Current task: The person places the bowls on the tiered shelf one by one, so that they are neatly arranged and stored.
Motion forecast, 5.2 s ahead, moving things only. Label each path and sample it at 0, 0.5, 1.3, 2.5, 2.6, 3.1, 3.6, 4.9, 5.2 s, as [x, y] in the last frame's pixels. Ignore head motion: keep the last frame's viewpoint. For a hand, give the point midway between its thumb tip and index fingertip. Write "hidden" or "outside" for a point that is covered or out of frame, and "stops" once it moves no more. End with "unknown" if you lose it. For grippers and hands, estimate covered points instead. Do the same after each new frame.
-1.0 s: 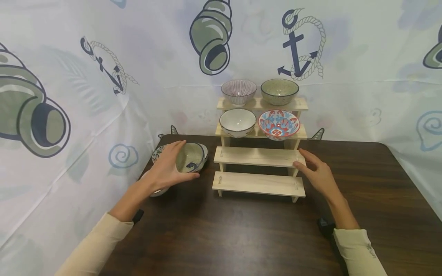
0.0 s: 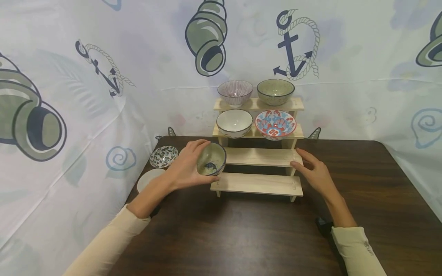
green bowl with blue fish motif: [210, 159] [221, 160] [235, 161] [255, 161] [256, 161] [263, 163] [269, 161] [275, 155] [276, 155]
left hand: [209, 160] [220, 160] [232, 161] [253, 162] [254, 163] [261, 163] [266, 161] [274, 157] [274, 154]

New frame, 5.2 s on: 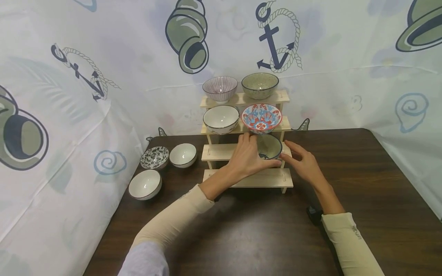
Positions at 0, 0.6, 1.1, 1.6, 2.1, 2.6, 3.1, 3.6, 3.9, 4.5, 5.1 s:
left hand: [262, 148] [263, 146] [261, 150] [256, 150] [247, 156] [239, 161] [233, 162] [226, 164] [222, 164] [216, 164] [207, 159]

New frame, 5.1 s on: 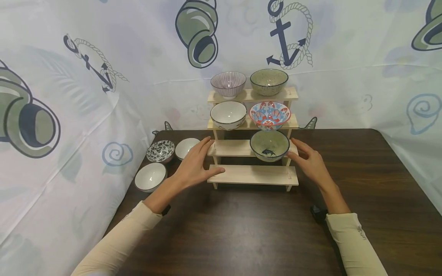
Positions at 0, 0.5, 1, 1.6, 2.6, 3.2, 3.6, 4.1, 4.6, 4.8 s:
left hand: [213, 154] [208, 152] [203, 150] [199, 149] [195, 148] [196, 148] [195, 147] [192, 148] [189, 149] [188, 147]

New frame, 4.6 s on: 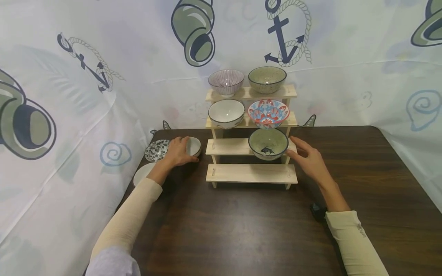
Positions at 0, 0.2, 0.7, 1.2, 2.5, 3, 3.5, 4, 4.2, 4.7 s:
white bowl with dark rim: [188, 147] [187, 146] [183, 145] [177, 147] [171, 147] [173, 148] [174, 149] [177, 150] [180, 150] [187, 151]
left hand: [188, 148] [186, 146] [182, 145] [175, 146] [170, 145] [171, 146] [173, 148] [177, 149] [179, 150] [186, 152]

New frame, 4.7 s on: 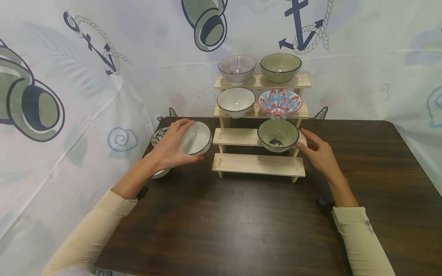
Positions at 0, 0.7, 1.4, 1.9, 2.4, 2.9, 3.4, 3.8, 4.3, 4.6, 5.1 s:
white bowl with dark rim: [195, 139] [208, 142] [216, 143] [224, 143] [229, 141] [234, 139] [236, 138] [237, 136] [238, 133] stops
left hand: [194, 140] [206, 144] [214, 145] [222, 145] [227, 143] [232, 141] [234, 139] [235, 137] stops

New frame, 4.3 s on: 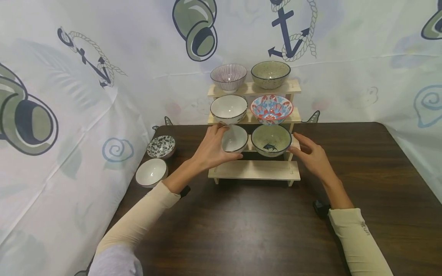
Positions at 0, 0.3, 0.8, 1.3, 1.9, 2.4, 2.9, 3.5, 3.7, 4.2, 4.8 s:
left hand: [230, 142] [230, 142] [230, 142] [229, 142] [223, 142] [210, 145] [199, 148] [184, 152] [179, 153] [168, 155] [160, 158]

